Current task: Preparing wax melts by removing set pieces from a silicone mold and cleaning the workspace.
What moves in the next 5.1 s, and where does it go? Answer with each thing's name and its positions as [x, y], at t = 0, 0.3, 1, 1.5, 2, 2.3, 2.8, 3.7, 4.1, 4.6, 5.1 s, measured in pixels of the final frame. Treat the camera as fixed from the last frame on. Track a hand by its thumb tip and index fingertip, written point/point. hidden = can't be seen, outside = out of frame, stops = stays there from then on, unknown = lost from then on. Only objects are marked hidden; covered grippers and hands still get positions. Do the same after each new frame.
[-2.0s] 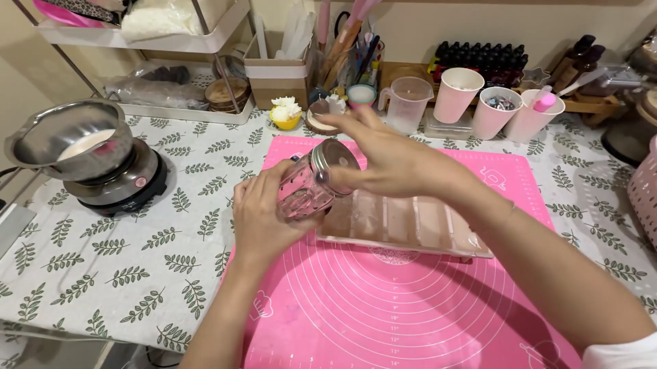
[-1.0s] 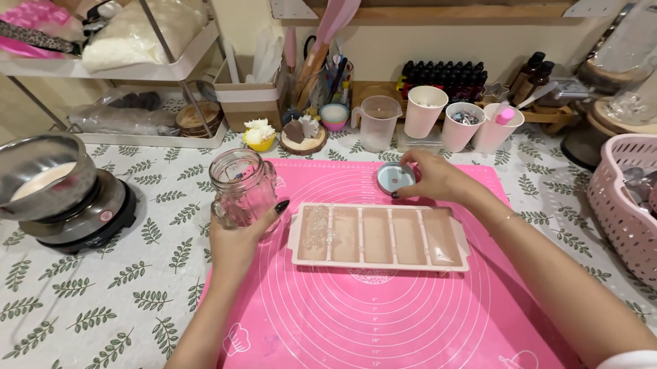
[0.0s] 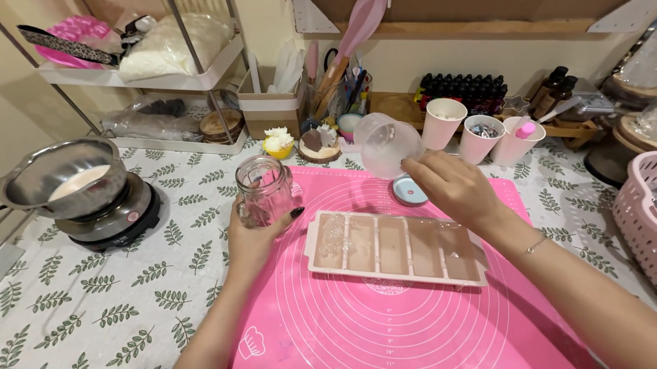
clear plastic measuring cup: [389, 146] [393, 132] stops
pink paper cup of white pieces: [442, 123] [442, 123] [446, 112] [440, 120] [445, 128] [486, 307] stops
white paper cup: hidden hidden hidden hidden hidden hidden hidden hidden [147, 41] [244, 78] [242, 87]
left hand: [291, 216]/[258, 190] [292, 217]/[259, 191] [273, 207]/[181, 180] [257, 203]/[185, 181] [254, 208]/[212, 178] [250, 208]/[222, 180] [252, 207]/[228, 178] [259, 238]/[247, 197] [262, 245]/[245, 214] [260, 104]/[222, 83] [256, 76]/[221, 65]
right hand: [414, 176]/[408, 163] [408, 154]/[409, 144] [416, 138]/[418, 123] [444, 141]/[449, 136] [450, 138]/[455, 131] [404, 150]/[405, 139] [348, 182]/[334, 174] [360, 180]/[346, 172] [343, 214]/[325, 200] [350, 194]/[338, 187] [352, 209]/[340, 206]

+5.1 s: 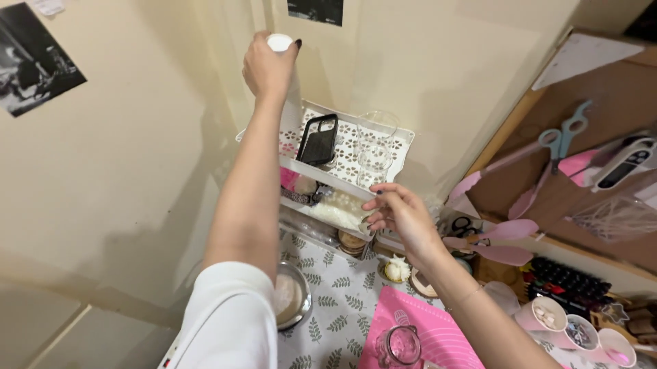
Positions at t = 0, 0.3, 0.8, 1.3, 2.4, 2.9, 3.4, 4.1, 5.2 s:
white paper cup: [281, 56] [286, 46] [225, 13] [393, 231] [413, 173] [452, 169] [357, 193] [364, 209] [370, 210]
left hand: [297, 45]/[263, 31] [300, 34]/[273, 25] [199, 6]/outside [350, 234]/[339, 200] [244, 171]/[162, 138] [296, 191]/[209, 172] [371, 217]/[339, 165] [376, 224]/[349, 181] [380, 226]/[354, 181]
right hand: [384, 194]/[372, 190] [385, 203]/[373, 199] [393, 202]/[380, 199] [396, 250]/[405, 191] [406, 185]/[426, 141] [437, 182]/[466, 138] [399, 189]/[387, 141] [391, 253]/[390, 221] [398, 252]/[394, 214]

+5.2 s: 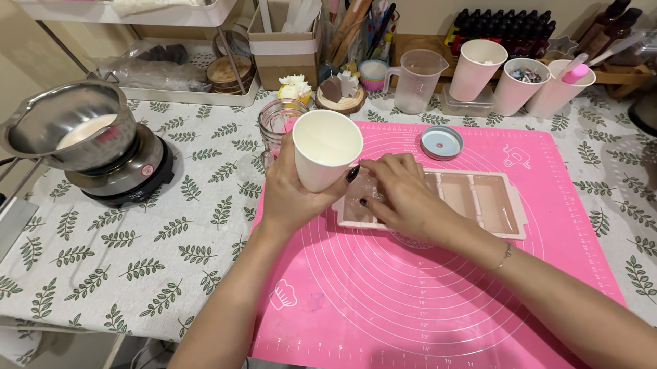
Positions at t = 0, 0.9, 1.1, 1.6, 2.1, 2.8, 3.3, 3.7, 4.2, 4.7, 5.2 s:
white paper cup: [325, 149] [325, 149] [325, 150] [325, 149] [324, 150] [325, 148] [326, 148] [350, 168] [333, 163] [339, 168] [326, 159]
left hand: [347, 174]/[314, 128] [347, 173]/[314, 129] [348, 174]/[313, 130] [348, 173]/[314, 131] [347, 175]/[314, 132] [345, 174]/[313, 130] [348, 176]/[316, 131] [368, 201]/[336, 138] [353, 192]/[315, 129] [351, 198]/[326, 136] [344, 191]/[314, 126]
right hand: [371, 203]/[364, 165] [368, 206]/[368, 188] [367, 207]/[360, 179] [364, 204]/[361, 176] [365, 206]/[360, 184] [370, 202]/[363, 195] [415, 133]/[401, 126] [363, 172]/[363, 145] [378, 185]/[373, 175] [376, 196]/[379, 190] [370, 194]/[353, 186]

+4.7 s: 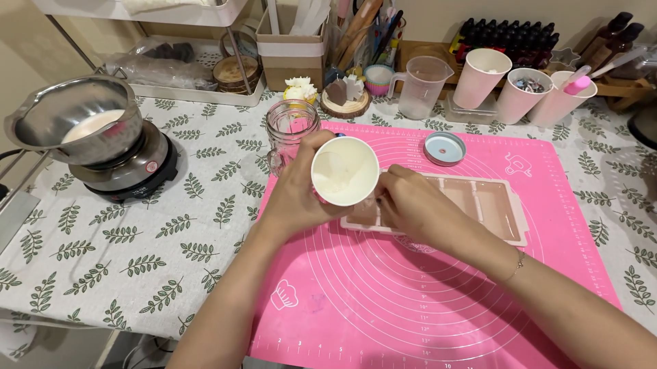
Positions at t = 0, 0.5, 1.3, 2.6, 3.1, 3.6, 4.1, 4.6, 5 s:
white paper cup: [345, 172] [333, 163] [334, 161] [336, 169] [341, 165] [343, 167] [348, 169] [353, 175] [351, 175]
left hand: [356, 203]/[334, 141] [349, 196]/[323, 130] [349, 193]/[324, 128] [356, 201]/[332, 137] [354, 200]/[330, 138] [352, 197]/[331, 138] [356, 201]/[335, 140] [368, 216]/[342, 144] [367, 215]/[344, 145]
right hand: [379, 201]/[382, 196] [374, 199]/[357, 191] [370, 189]/[366, 181] [350, 165]/[336, 151] [381, 110]/[369, 105] [382, 184]/[378, 171] [409, 163]/[404, 159] [383, 141]/[379, 132] [371, 146]/[374, 129]

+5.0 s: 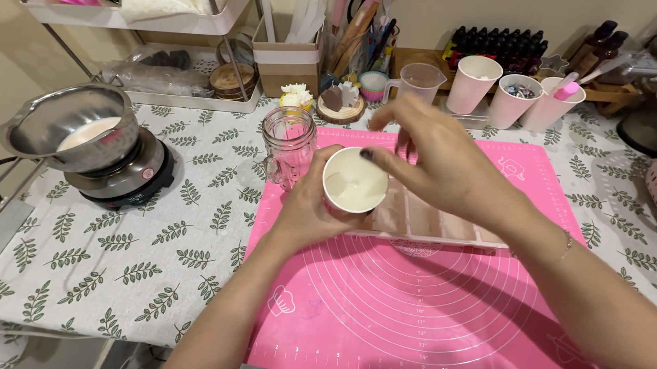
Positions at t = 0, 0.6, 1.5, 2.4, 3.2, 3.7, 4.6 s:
white paper cup: [354, 181] [380, 128] stops
pale pink silicone mold tray: [426, 217] [426, 217] [423, 209] [424, 214] [424, 214] [424, 214] [412, 211]
pink knife with gold band: hidden hidden hidden [339, 6] [375, 39] [482, 167] [495, 197]
left hand: [370, 220]/[345, 151] [332, 167]/[342, 136] [334, 179]/[336, 163] [298, 158]/[242, 108] [309, 165]/[247, 109] [374, 211]/[319, 168] [339, 174]/[335, 158]
right hand: [373, 152]/[376, 135] [399, 117]/[395, 122] [503, 193]/[496, 186] [349, 24]/[346, 8] [417, 41]/[426, 11] [543, 176]/[549, 153] [536, 198]/[508, 200]

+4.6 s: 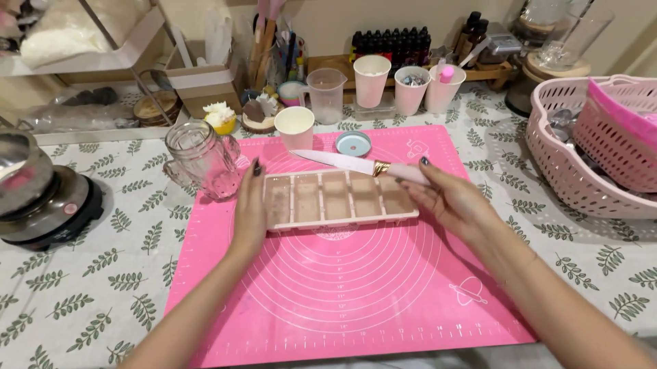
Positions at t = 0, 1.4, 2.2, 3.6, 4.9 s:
pale pink silicone mold tray: [337, 198] [338, 200] [337, 193] [332, 200] [322, 199]
pink knife with gold band: [375, 167] [419, 184] [391, 164] stops
left hand: [256, 176]/[255, 163] [260, 193]/[254, 175] [258, 187]/[255, 166] [323, 198]/[325, 190] [359, 202]/[365, 169]
right hand: [427, 164]/[410, 171] [437, 204]/[455, 203] [417, 176]/[410, 189] [410, 168]/[398, 178] [377, 201]/[359, 203]

